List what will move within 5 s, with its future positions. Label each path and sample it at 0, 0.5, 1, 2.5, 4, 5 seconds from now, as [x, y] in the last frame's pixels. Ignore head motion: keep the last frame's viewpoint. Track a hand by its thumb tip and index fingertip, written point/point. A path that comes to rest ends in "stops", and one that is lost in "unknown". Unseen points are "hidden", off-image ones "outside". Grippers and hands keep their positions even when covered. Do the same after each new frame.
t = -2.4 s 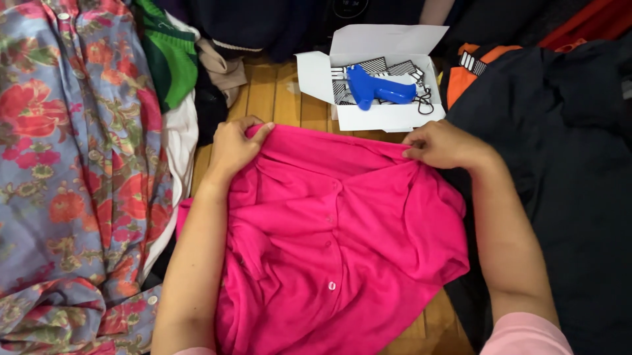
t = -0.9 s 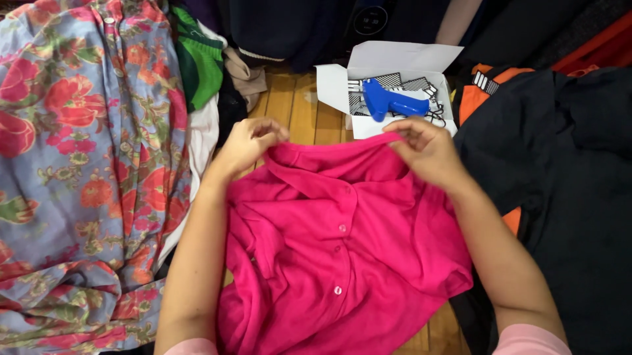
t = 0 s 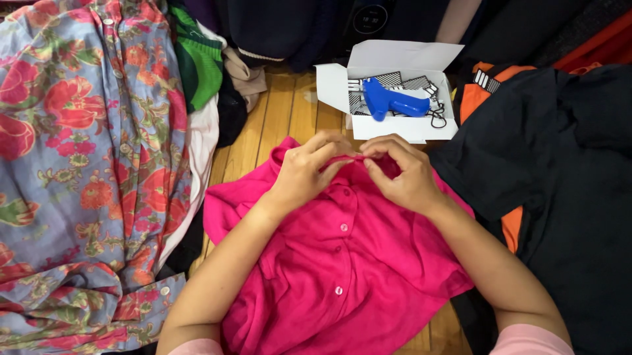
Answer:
pink buttoned cardigan: [339, 247] [339, 247] [338, 246] [340, 246] [341, 261] [348, 252]
left hand: [351, 160]/[350, 154] [349, 157]/[343, 156] [333, 153]/[341, 151] [316, 224]/[309, 222] [351, 208]/[348, 160] [287, 138]/[291, 130]
right hand: [366, 156]/[362, 150] [382, 139]/[377, 135] [402, 158]/[400, 152] [371, 235]/[374, 216] [359, 226]/[350, 193] [384, 178]/[381, 168]

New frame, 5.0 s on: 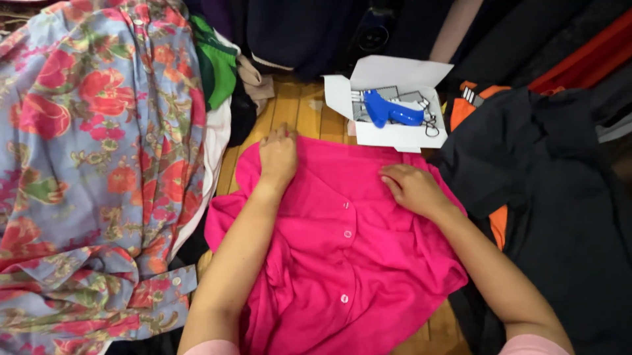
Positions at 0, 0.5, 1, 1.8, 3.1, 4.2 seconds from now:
blue tagging gun: [389, 110] [382, 109] [407, 96] [466, 135] [444, 179] [447, 181]
left hand: [292, 141]/[295, 134] [290, 138]/[298, 135] [292, 139]/[300, 138] [394, 103]/[399, 102] [291, 172]/[293, 167] [292, 169]/[293, 164]
right hand: [383, 178]/[380, 170] [393, 121]/[384, 101] [416, 120]/[417, 88] [449, 138]/[465, 127] [436, 180]/[457, 168] [432, 175]/[446, 170]

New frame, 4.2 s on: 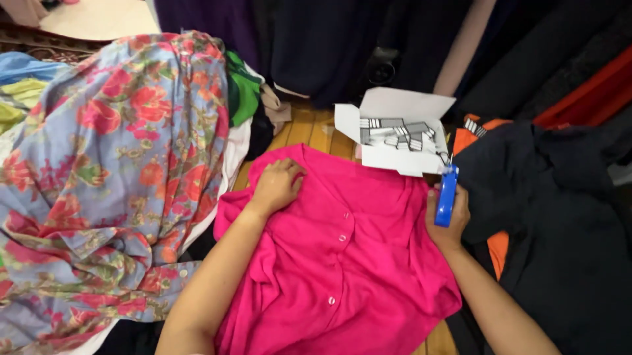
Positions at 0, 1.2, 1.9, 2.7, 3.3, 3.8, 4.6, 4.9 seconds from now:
blue tagging gun: [446, 197] [429, 205] [430, 203] [427, 204] [375, 210] [374, 216] [370, 223] [365, 229]
black-and-white striped tag: hidden hidden hidden [416, 100] [336, 170] [354, 187] [357, 193] [351, 200]
left hand: [302, 181]/[303, 176] [370, 131]/[371, 128] [380, 123]/[380, 128] [403, 114]/[400, 108] [340, 185]/[335, 162] [350, 199]/[357, 184] [312, 150]/[301, 138] [299, 151]/[297, 146]
right hand: [433, 192]/[447, 187] [418, 198]/[429, 193] [419, 198]/[429, 193] [415, 199]/[425, 191] [365, 211]/[372, 199] [363, 213]/[371, 203] [357, 230]/[365, 189] [356, 242]/[359, 194]

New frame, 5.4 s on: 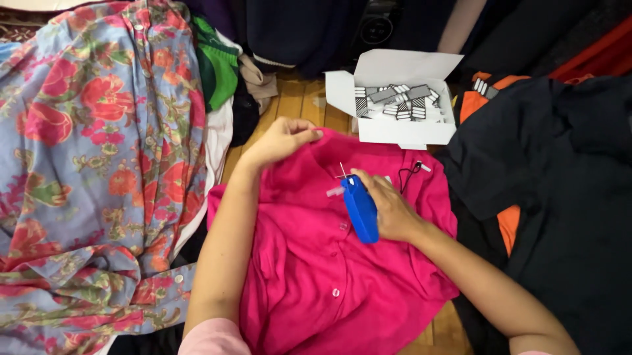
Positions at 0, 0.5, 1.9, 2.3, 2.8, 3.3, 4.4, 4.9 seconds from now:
blue tagging gun: [360, 208] [358, 203] [366, 205] [369, 202] [376, 199] [377, 199] [403, 179] [406, 180]
black-and-white striped tag: [343, 177] [342, 169] [346, 170] [348, 165] [353, 166] [355, 168] [361, 172] [365, 176]
left hand: [315, 138]/[319, 143] [333, 154]/[337, 157] [346, 164]/[351, 155] [349, 159]/[353, 149] [354, 160]/[356, 152] [359, 162]/[360, 154] [372, 153]/[371, 144] [376, 155]/[376, 147]
right hand: [353, 215]/[353, 169] [350, 206]/[354, 161] [352, 209]/[355, 162] [352, 200]/[361, 159] [357, 191]/[365, 154] [358, 189]/[367, 152] [370, 181]/[364, 174] [386, 177]/[376, 194]

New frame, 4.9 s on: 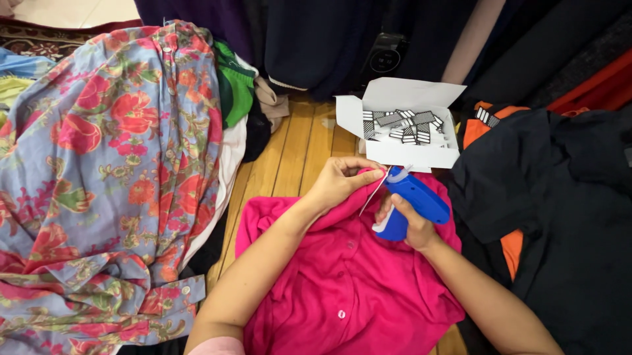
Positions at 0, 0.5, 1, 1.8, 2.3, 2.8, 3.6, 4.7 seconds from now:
blue tagging gun: [414, 200] [414, 200] [413, 199] [409, 196] [459, 167] [406, 133] [417, 134] [417, 134]
black-and-white striped tag: [372, 194] [373, 195] [371, 193] [365, 185] [336, 166] [324, 171] [318, 166] [318, 166]
black cord loop with white fastener: [419, 194] [419, 194] [419, 194] [419, 194] [419, 194] [419, 194] [437, 159] [433, 130]
left hand: [386, 174]/[385, 167] [386, 177]/[384, 168] [383, 172]/[386, 162] [369, 165]/[371, 157] [328, 150]/[335, 143] [316, 158]/[326, 152] [299, 136]/[303, 137] [296, 159]/[291, 150]
right hand: [394, 196]/[383, 213] [394, 199]/[385, 217] [390, 199]/[383, 218] [385, 195]/[370, 203] [426, 166]/[423, 159] [419, 146]/[412, 121] [411, 192]/[408, 180] [418, 185]/[426, 176]

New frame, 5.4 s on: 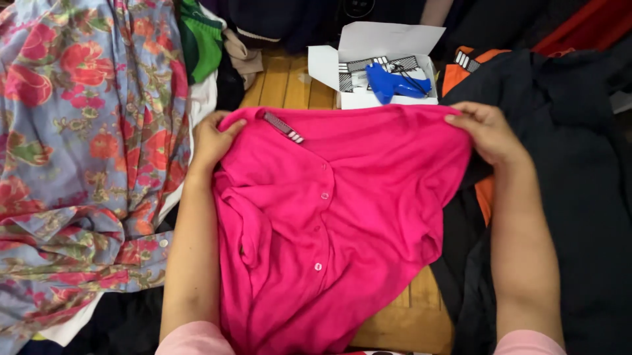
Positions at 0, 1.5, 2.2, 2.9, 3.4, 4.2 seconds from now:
left hand: [244, 122]/[237, 116] [249, 122]/[243, 114] [338, 171]/[331, 166] [262, 130]/[247, 119] [245, 109]/[233, 108] [266, 133]/[252, 133]
right hand: [443, 118]/[443, 114] [438, 117]/[444, 114] [441, 113]/[442, 108] [427, 146]/[433, 140] [426, 128]/[429, 126] [398, 155]/[402, 145]

